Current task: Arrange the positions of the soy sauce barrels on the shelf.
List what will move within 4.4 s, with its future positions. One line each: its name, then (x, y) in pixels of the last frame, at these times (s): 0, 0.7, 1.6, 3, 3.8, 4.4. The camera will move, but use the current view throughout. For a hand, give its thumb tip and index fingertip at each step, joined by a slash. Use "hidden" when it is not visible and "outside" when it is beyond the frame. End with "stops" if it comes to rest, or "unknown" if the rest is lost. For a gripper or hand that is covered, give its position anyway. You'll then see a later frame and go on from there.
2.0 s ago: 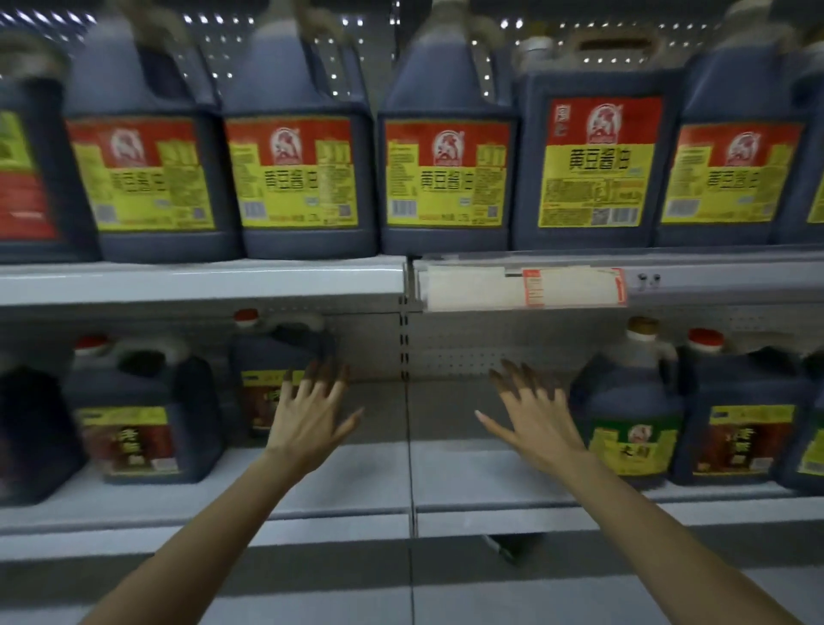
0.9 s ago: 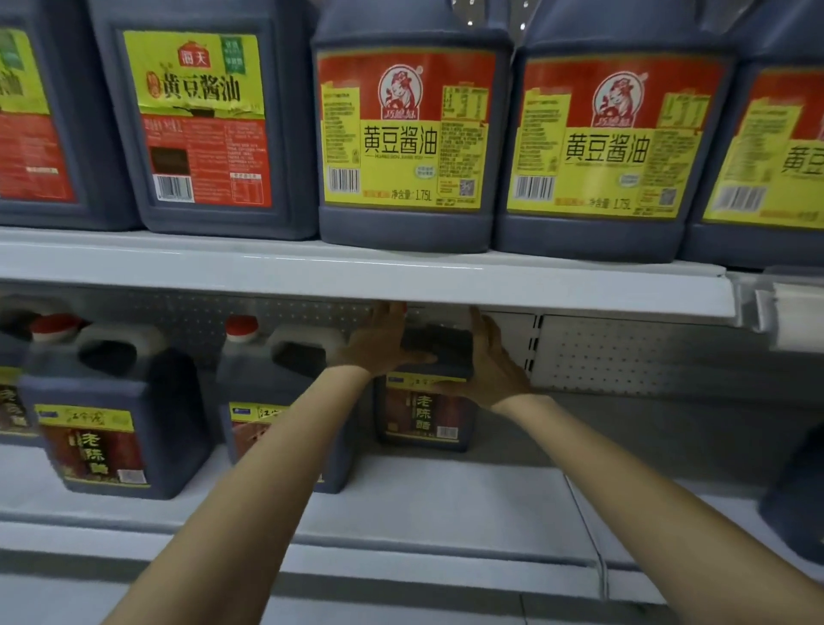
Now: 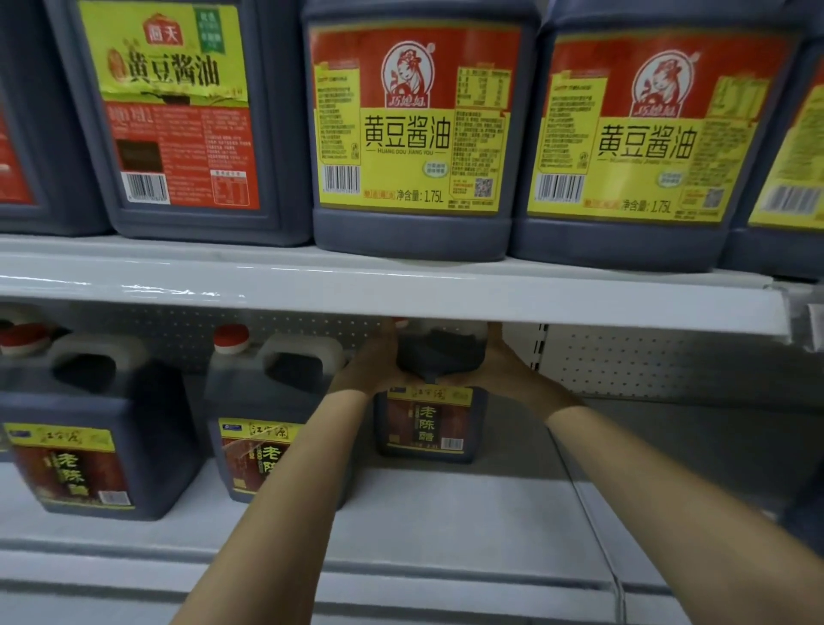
dark vinegar jug with red cap: (431, 389) (437, 402) (481, 435) (641, 467) (726, 474) (730, 472)
left hand: (428, 387)/(403, 322) (424, 364)/(388, 339) (476, 412)/(446, 369) (671, 472)/(626, 420) (785, 478)/(706, 383) (802, 482)/(715, 402)
right hand: (441, 386)/(465, 316) (462, 337)/(478, 317) (506, 384)/(513, 358) (729, 379)/(731, 382) outside outside

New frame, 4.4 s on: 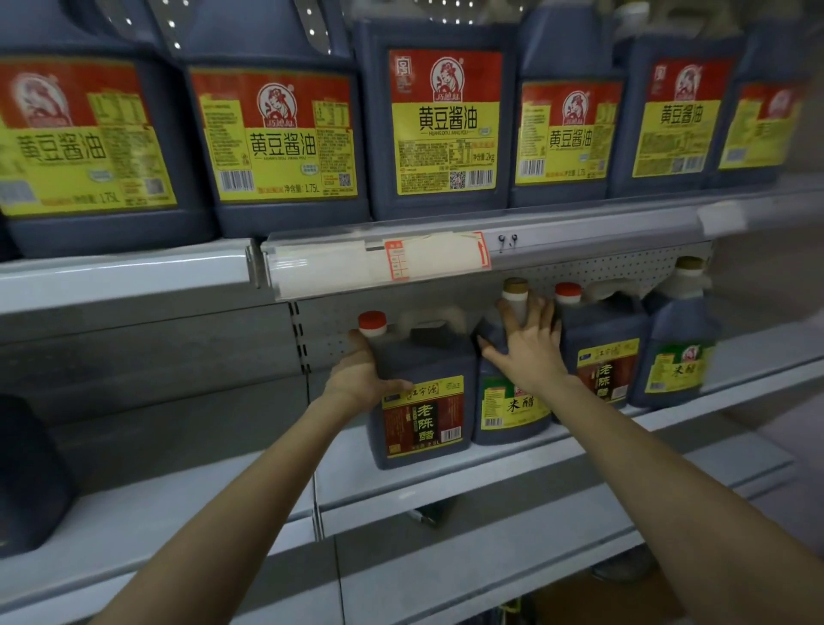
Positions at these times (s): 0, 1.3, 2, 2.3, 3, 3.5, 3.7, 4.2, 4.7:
dark vinegar jug with red cap: (28, 474) (28, 474) (28, 474) (26, 456) (43, 459) (93, 453) (109, 449) (190, 436) (218, 431)
left hand: (412, 384)/(369, 341) outside outside outside outside outside outside (39, 404)/(54, 413) (84, 439)/(94, 414)
right hand: (479, 340)/(498, 296) (237, 519)/(279, 447) outside/(32, 432) outside outside/(1, 364) outside/(58, 357) outside/(75, 353) (104, 368)/(160, 350) (152, 373)/(178, 370)

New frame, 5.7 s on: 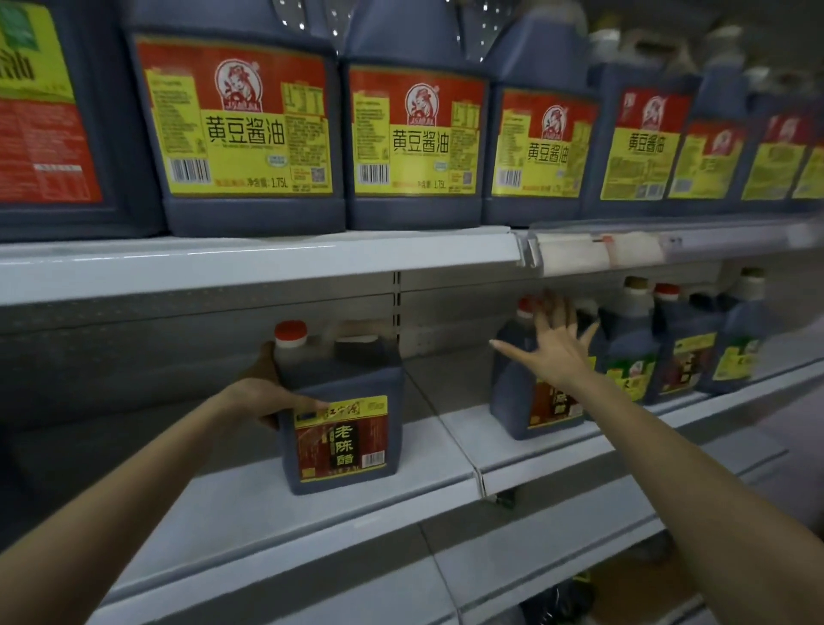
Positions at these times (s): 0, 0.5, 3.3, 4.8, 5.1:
dark vinegar jug with red cap: (340, 410) (370, 404) (462, 386) (439, 397) (439, 397)
left hand: (319, 409)/(290, 355) (354, 405)/(327, 366) (459, 385)/(445, 362) outside outside
right hand: (493, 343)/(531, 289) (509, 342)/(529, 292) (519, 324)/(529, 300) (265, 436)/(298, 409) (97, 476)/(170, 411)

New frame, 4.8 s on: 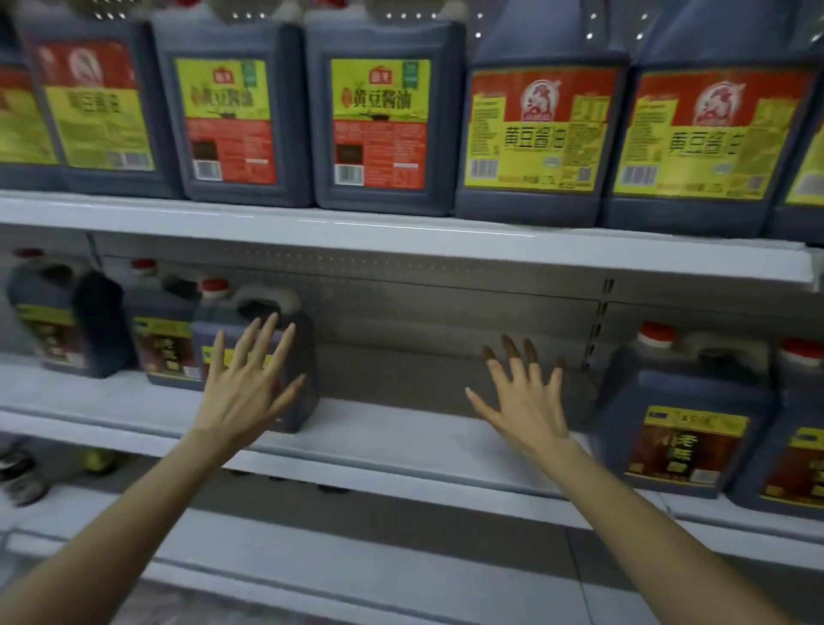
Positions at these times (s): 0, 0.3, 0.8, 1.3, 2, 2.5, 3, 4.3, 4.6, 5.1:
dark vinegar jug with red cap: (255, 358) (255, 358) (253, 360) (255, 359) (281, 363) (284, 362) (332, 374) (413, 392) (455, 400) (507, 404)
left hand: (306, 367)/(285, 333) (213, 353)/(182, 309) (216, 322)/(190, 309) (207, 320)/(207, 317) (215, 351)/(221, 337) (219, 350)/(228, 325) (263, 361)/(267, 348) (346, 376)/(351, 353) (391, 383)/(393, 358) (462, 386)/(457, 375)
right hand: (471, 391)/(496, 381) (369, 376)/(408, 350) (287, 374)/(331, 338) (249, 320)/(286, 329) (275, 293)/(320, 293) (275, 292)/(311, 293) (323, 299)/(359, 303) (421, 310)/(432, 318) (466, 320)/(469, 335) (563, 360)/(596, 352)

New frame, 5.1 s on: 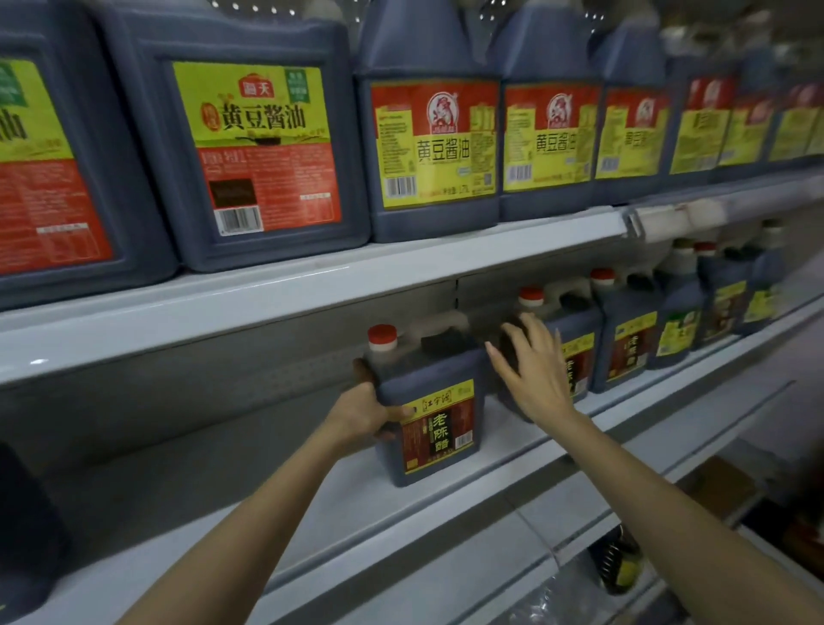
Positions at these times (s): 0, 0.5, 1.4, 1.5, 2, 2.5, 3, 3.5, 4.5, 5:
dark vinegar jug with red cap: (427, 402) (427, 402) (471, 387) stops
dark vinegar jug with red cap: (23, 535) (23, 535) (23, 535) (23, 535) (23, 535) (23, 535) (23, 535) (23, 535) outside outside
left hand: (411, 409)/(396, 401) (423, 400)/(416, 379) (478, 380)/(463, 369) (476, 380)/(461, 370) (476, 404)/(436, 374) (223, 488)/(184, 474) outside outside outside outside
right hand: (491, 346)/(502, 327) (512, 336)/(542, 290) (511, 334)/(534, 285) (510, 338)/(534, 285) (501, 342)/(528, 308) (336, 422)/(371, 416) (36, 549)/(109, 431) outside outside (30, 424)/(58, 427)

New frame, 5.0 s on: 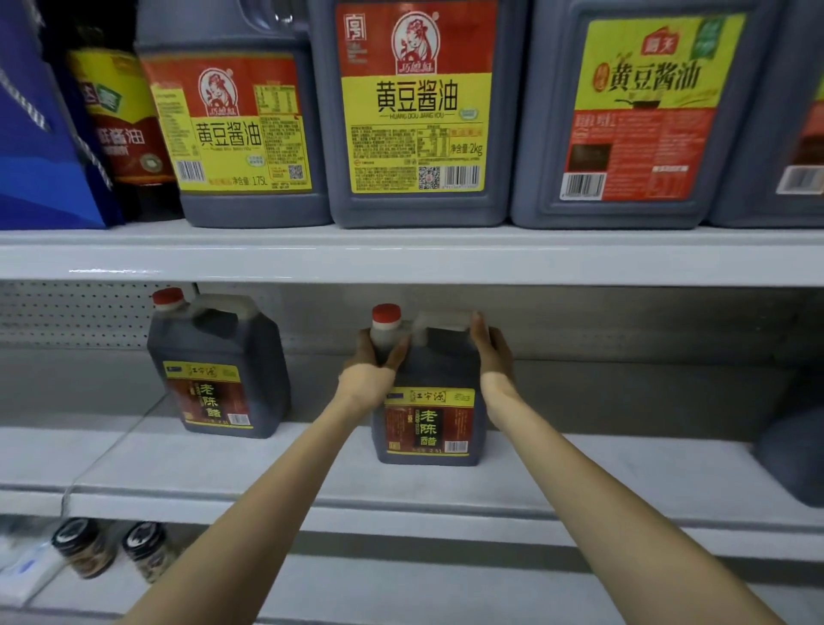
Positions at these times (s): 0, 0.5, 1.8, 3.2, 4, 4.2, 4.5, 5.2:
dark vinegar jug with red cap: (430, 389) (470, 394) (613, 419) (743, 421) stops
left hand: (402, 343)/(382, 338) (435, 345)/(436, 383) (596, 405)/(574, 382) (744, 406)/(717, 395) (529, 403)/(516, 344) (455, 415)/(437, 351) (362, 468)/(335, 397) (136, 374)/(121, 323)
right hand: (477, 315)/(472, 323) (531, 310)/(525, 328) (675, 338)/(655, 362) (802, 365)/outside (770, 467)/outside (696, 474)/(742, 422) (593, 504)/(623, 446) (311, 410)/(371, 389)

